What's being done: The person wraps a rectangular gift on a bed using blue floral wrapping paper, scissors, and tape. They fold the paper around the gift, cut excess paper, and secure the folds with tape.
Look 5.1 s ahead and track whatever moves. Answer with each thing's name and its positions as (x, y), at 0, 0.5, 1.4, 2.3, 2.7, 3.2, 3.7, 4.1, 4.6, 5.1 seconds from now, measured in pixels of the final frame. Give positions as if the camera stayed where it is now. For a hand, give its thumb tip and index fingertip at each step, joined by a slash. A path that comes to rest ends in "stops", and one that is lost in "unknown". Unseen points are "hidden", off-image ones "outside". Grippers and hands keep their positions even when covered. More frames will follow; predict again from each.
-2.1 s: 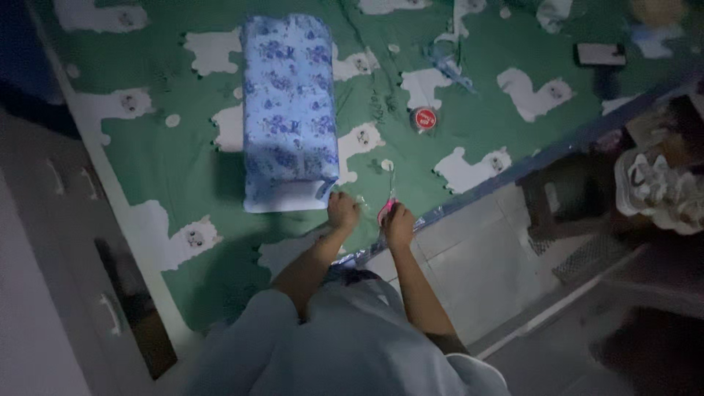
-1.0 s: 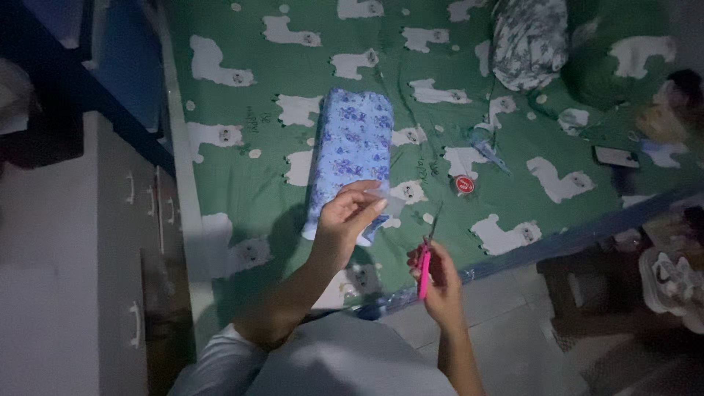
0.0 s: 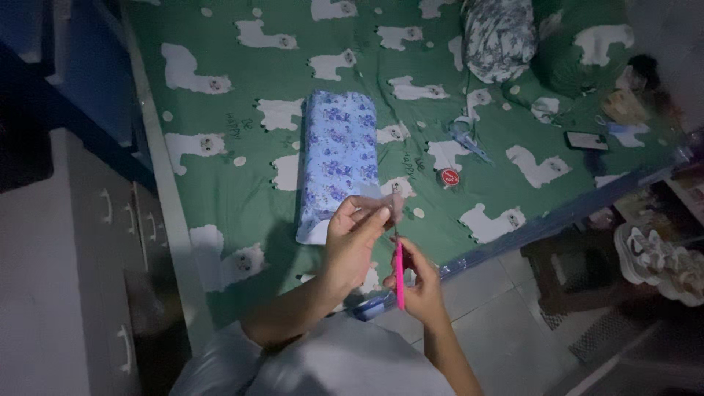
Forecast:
pink-handled scissors: (398, 255) (397, 253) (399, 254) (413, 256) (427, 256) (426, 257) (409, 249) (399, 241) (403, 247) (403, 247)
piece of clear tape: (389, 196) (388, 198) (388, 201) (392, 188) (399, 219) (400, 223) (391, 201) (384, 184) (388, 198) (401, 211)
piece of clear tape: hidden hidden hidden (360, 183) (362, 141) (357, 140) (328, 141) (320, 142) (335, 154) (323, 184)
left hand: (380, 212)/(377, 204) (380, 211)/(376, 203) (378, 209)/(378, 205) (369, 200)/(367, 183) (388, 216)/(358, 146) (386, 214)/(354, 149) (368, 205)/(333, 147) (341, 191)/(329, 149) (344, 197)/(340, 162) (324, 209)/(315, 194)
right hand: (382, 280)/(397, 238) (379, 279)/(396, 238) (383, 269)/(402, 243) (402, 269)/(418, 251) (421, 268)/(432, 242) (417, 267)/(428, 241) (402, 257)/(412, 236) (394, 241)/(399, 241) (400, 200)/(390, 189) (414, 207)/(417, 204)

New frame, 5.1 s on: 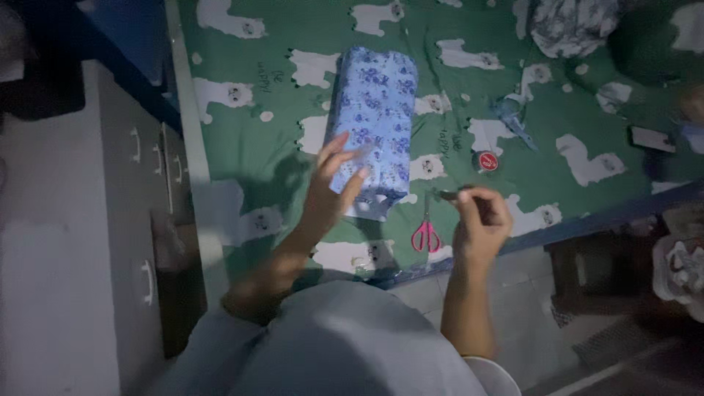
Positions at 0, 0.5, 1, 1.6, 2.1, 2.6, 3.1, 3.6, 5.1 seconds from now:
gift in blue floral wrapping paper: (374, 130) (374, 130) (374, 130) (374, 130) (374, 130) (374, 130) (374, 130) (374, 130) (386, 117)
piece of clear tape: (445, 195) (432, 197) (440, 202) (414, 214) (404, 214) hidden hidden hidden hidden
piece of clear tape: (364, 150) (314, 231) hidden hidden hidden hidden hidden hidden hidden
left hand: (360, 177)/(353, 159) (312, 233)/(304, 236) (323, 202)/(304, 186) (370, 178)/(370, 152) (368, 190)/(372, 157) (361, 189)/(359, 191) (363, 180)/(362, 183) (365, 178)/(367, 179) (369, 180)/(369, 186)
right hand: (461, 194)/(465, 191) (445, 195)/(444, 193) (450, 205)/(448, 200) (422, 218)/(425, 209) (413, 215)/(415, 211) (418, 202)/(419, 204) (410, 210)/(417, 209) (412, 209)/(425, 206) (380, 188)/(382, 189)

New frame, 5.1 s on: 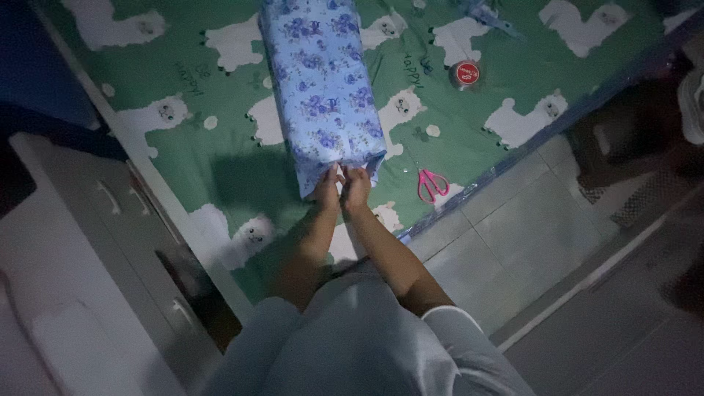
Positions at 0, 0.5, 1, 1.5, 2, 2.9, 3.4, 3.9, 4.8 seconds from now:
right hand: (350, 165)/(352, 164) (351, 170)/(354, 166) (350, 171)/(351, 169) (358, 174)/(358, 175) (343, 172)/(343, 171) (344, 157)/(340, 156) (343, 155)/(340, 159) (344, 158)/(342, 158) (375, 199)/(377, 191)

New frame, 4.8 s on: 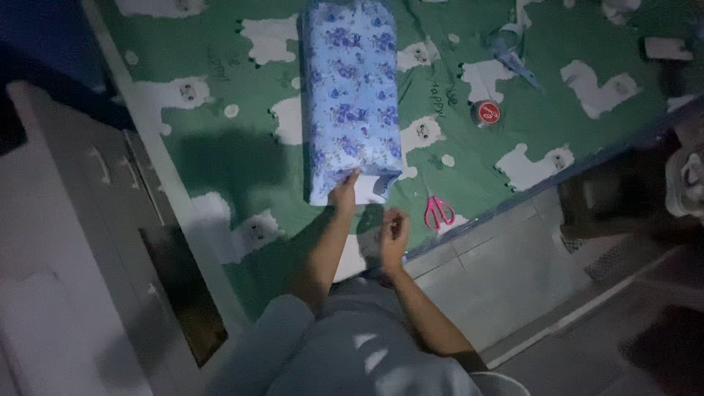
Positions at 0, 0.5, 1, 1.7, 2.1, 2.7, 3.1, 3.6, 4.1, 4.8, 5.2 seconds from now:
left hand: (360, 168)/(354, 170) (353, 168)/(349, 170) (363, 169)/(357, 170) (358, 171)/(355, 173) (365, 170)/(354, 173) (378, 174)/(360, 165) (364, 171)/(367, 175) (365, 178)/(366, 176) (359, 130)/(358, 120) (342, 144)/(325, 113) (328, 140)/(324, 129)
right hand: (388, 218)/(391, 211) (421, 84)/(424, 62) outside outside/(332, 10) outside/(336, 14) (332, 1)/outside (382, 62)/(387, 25) (372, 182)/(377, 152) (379, 179)/(381, 154) (408, 159)/(439, 133) (397, 120)/(420, 107)

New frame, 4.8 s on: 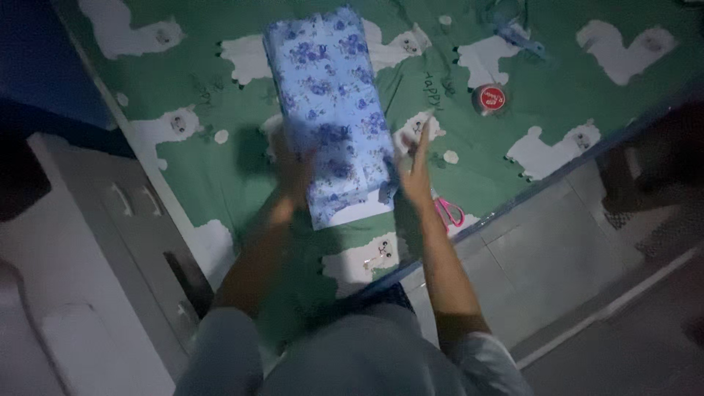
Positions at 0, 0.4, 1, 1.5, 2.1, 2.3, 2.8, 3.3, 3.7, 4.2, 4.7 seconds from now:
gift in blue floral wrapping paper: (330, 116) (333, 109) (328, 88) (327, 134) (319, 138) (318, 134) (315, 133) (309, 138) (311, 134) stops
left hand: (322, 152)/(302, 122) (316, 147)/(313, 135) (301, 140)/(291, 125) (306, 156)/(308, 158) (358, 188)/(371, 166) (364, 188)/(377, 170) (361, 188)/(376, 178) (369, 202)/(377, 165) (374, 204)/(375, 159) (361, 194)/(370, 159) (364, 193)/(361, 165)
right hand: (396, 160)/(427, 128) (379, 119)/(407, 101) (378, 142)/(426, 88) (360, 124)/(371, 109) (374, 123)/(400, 102) (414, 196)/(445, 185) (374, 210)/(407, 205) (367, 210)/(399, 215) (364, 198)/(402, 209) (384, 222)/(389, 208) (418, 254)/(422, 228)

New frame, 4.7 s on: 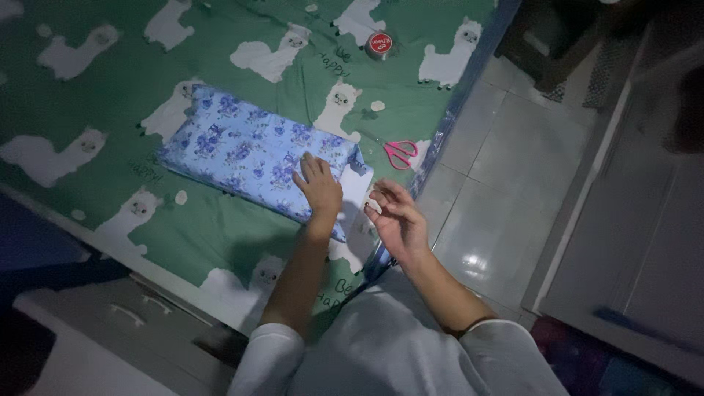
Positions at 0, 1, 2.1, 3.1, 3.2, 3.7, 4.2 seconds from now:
left hand: (334, 180)/(317, 158) (340, 183)/(320, 149) (326, 181)/(313, 152) (209, 110)/(199, 113) (203, 102)/(204, 113) (204, 99)/(201, 103) (323, 174)/(311, 152)
right hand: (394, 207)/(386, 183) (351, 184)/(352, 178) (340, 173)/(341, 180) (324, 174)/(340, 174) (320, 172)/(339, 171) (320, 172)/(338, 171) (334, 175)/(347, 174)

